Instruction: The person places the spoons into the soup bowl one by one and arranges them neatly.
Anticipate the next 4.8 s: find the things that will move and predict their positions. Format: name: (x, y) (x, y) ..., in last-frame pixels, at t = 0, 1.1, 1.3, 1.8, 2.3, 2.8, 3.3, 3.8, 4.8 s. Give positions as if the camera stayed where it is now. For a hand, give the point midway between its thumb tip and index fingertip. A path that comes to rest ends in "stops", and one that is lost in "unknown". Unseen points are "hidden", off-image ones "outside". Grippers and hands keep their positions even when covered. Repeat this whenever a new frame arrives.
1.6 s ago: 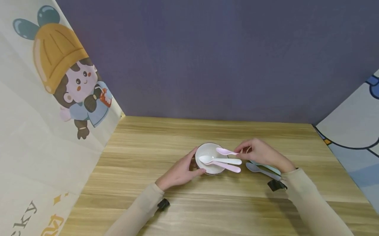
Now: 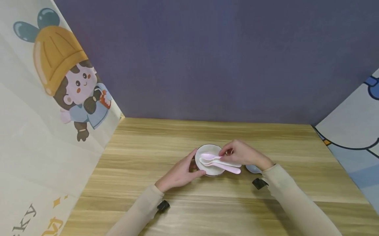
right hand: (222, 161) (222, 160) (224, 160) (229, 158) (237, 158) (244, 157) (251, 158) (260, 161) (269, 168)

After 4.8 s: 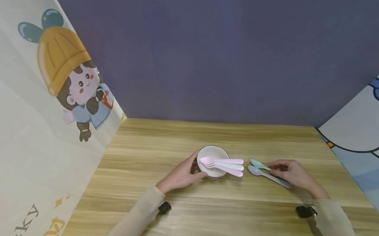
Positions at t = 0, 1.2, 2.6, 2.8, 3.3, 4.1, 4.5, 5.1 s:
mint green plastic spoon: (269, 170) (270, 170) (267, 165) (266, 164) (263, 161) (255, 157) (250, 156) (243, 155)
right hand: (272, 170) (272, 172) (270, 167) (268, 167) (264, 163) (256, 160) (252, 158) (244, 158)

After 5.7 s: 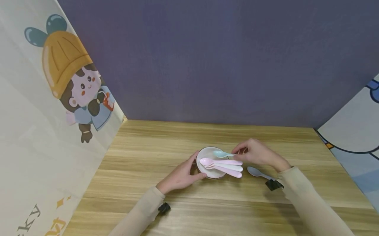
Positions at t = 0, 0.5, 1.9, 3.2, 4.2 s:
mint green plastic spoon: (235, 155) (229, 155) (219, 163) stops
right hand: (235, 158) (230, 157) (219, 165) (235, 159) (250, 158)

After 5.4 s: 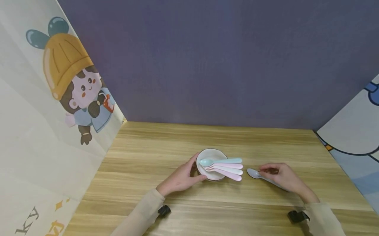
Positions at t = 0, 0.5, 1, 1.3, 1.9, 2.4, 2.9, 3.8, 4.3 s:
gray-blue plastic spoon: (268, 180) (268, 179) (268, 179) (268, 179) (267, 178) (266, 175) (265, 169) (259, 162) (255, 158)
right hand: (262, 173) (266, 178) (266, 181) (266, 181) (266, 180) (266, 176) (264, 172) (259, 163) (255, 160)

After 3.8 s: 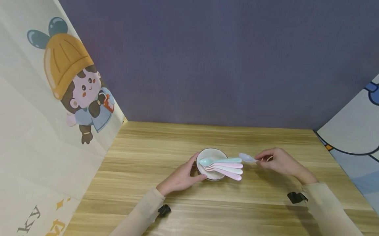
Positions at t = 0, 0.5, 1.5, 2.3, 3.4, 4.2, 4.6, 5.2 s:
gray-blue plastic spoon: (260, 162) (255, 158) (248, 152) (239, 151) (226, 155) (222, 158) stops
right hand: (259, 163) (254, 160) (246, 154) (237, 155) (223, 159) (219, 162) (219, 161) (224, 157)

